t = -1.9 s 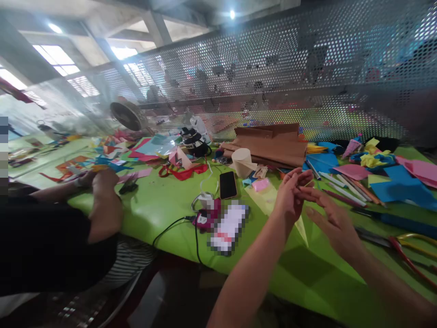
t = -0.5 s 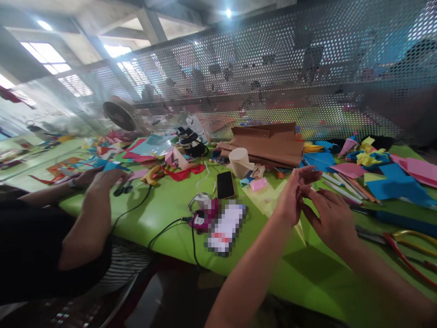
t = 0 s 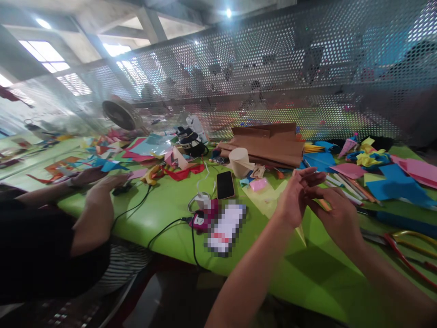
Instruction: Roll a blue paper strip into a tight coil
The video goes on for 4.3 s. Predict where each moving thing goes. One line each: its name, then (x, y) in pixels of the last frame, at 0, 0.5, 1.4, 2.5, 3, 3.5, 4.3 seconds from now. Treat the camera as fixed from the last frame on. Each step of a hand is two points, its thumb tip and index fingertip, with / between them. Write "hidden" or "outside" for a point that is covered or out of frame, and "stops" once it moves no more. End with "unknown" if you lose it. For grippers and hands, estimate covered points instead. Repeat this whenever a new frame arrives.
left hand: (297, 168)/(317, 170) (289, 167)/(310, 167) (315, 182)/(318, 176) (310, 183)/(313, 181) (318, 180)/(317, 184) (317, 184)/(318, 180) (314, 186)/(315, 182)
right hand: (308, 199)/(305, 192) (308, 201)/(303, 193) (319, 194)/(320, 176) (320, 195)/(316, 180) (327, 190)/(323, 179) (329, 190)/(327, 177) (323, 196)/(316, 181)

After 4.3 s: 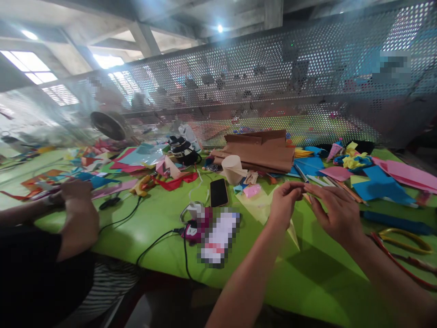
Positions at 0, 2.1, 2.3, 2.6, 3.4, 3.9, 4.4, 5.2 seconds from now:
yellow paper cone with blue layers: (292, 231) (292, 231) (292, 231) (292, 231) (292, 231) (292, 231) (292, 231) (291, 214)
small pink paper ball: hidden hidden hidden hidden hidden (291, 195) (311, 190) (296, 211)
left hand: (304, 190)/(305, 186) (280, 180)/(306, 177) (274, 178)/(298, 177) (280, 177)/(308, 176) (273, 177)/(298, 174) (270, 176)/(293, 170) (270, 172)/(273, 173) (292, 213)/(279, 212)
right hand: (312, 199)/(305, 185) (296, 172)/(294, 151) (301, 176)/(296, 163) (301, 186)/(292, 173) (288, 198)/(281, 176) (293, 196)/(294, 193) (309, 190)/(313, 189) (293, 211)/(297, 211)

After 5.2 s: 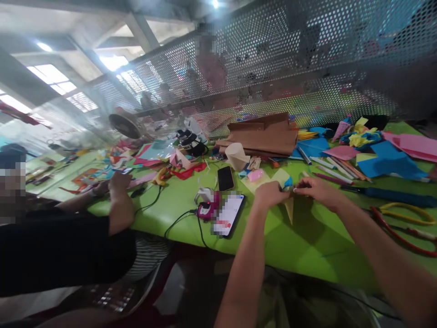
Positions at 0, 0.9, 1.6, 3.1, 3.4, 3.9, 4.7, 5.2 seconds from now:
yellow paper cone with blue layers: (288, 193) (296, 173) (312, 181) stops
small pink paper ball: (295, 190) (325, 161) (328, 164) (321, 167) stops
left hand: (292, 193)/(280, 193) (312, 189)/(297, 172) (321, 199)/(307, 177) stops
right hand: (291, 190)/(296, 191) (326, 163)/(329, 160) (326, 167)/(331, 162) (320, 170)/(323, 167) (320, 171)/(321, 166) (320, 169)/(320, 167) (332, 160)/(324, 162) (318, 169)/(317, 165)

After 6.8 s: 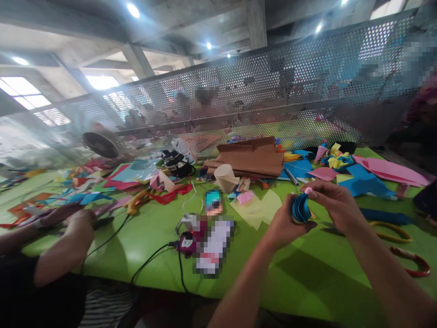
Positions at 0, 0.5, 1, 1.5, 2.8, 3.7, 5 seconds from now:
left hand: (318, 226)/(302, 202) (315, 220)/(298, 199) (311, 215)/(296, 197) (310, 216)/(297, 198) (316, 220)/(301, 202) (315, 221)/(300, 200) (320, 225)/(308, 200)

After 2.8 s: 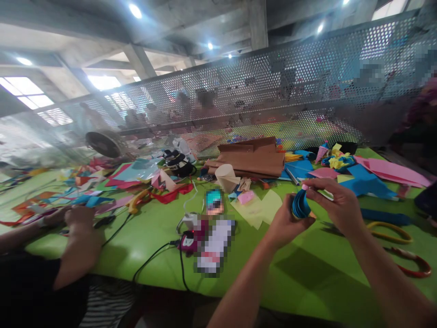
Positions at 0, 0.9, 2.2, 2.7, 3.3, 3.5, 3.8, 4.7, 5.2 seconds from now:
yellow paper cone with blue layers: (300, 205) (301, 206) (301, 207) (290, 197) (291, 207) (294, 214) (292, 216) (267, 243) (267, 243)
small pink paper ball: (305, 187) (308, 189) (305, 188) (288, 179) (284, 186) (286, 193) hidden hidden hidden
left hand: (317, 220)/(302, 202) (316, 220)/(300, 200) (321, 224)/(308, 200) (303, 211)/(294, 195) (301, 211)/(289, 200) (301, 217)/(289, 208) (299, 219)/(287, 206) (307, 199)/(306, 191) (288, 195)/(292, 201)
right hand: (307, 191)/(304, 183) (307, 190)/(305, 185) (308, 189)/(306, 184) (323, 178)/(315, 182) (335, 173)/(329, 179) (340, 175)/(335, 183) (342, 176)/(337, 185) (311, 193)/(308, 195) (299, 201)/(291, 195)

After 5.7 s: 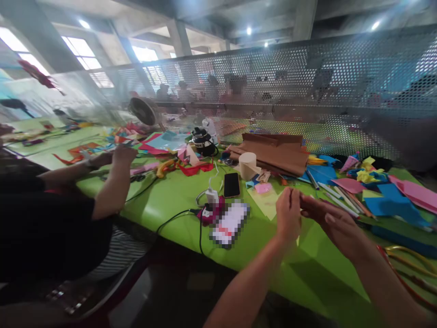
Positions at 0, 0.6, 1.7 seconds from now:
left hand: (296, 188)/(297, 200) (294, 206)/(295, 214) (301, 245)/(305, 245)
right hand: (324, 215)/(308, 199) (315, 237)/(300, 212) (327, 268)/(314, 239)

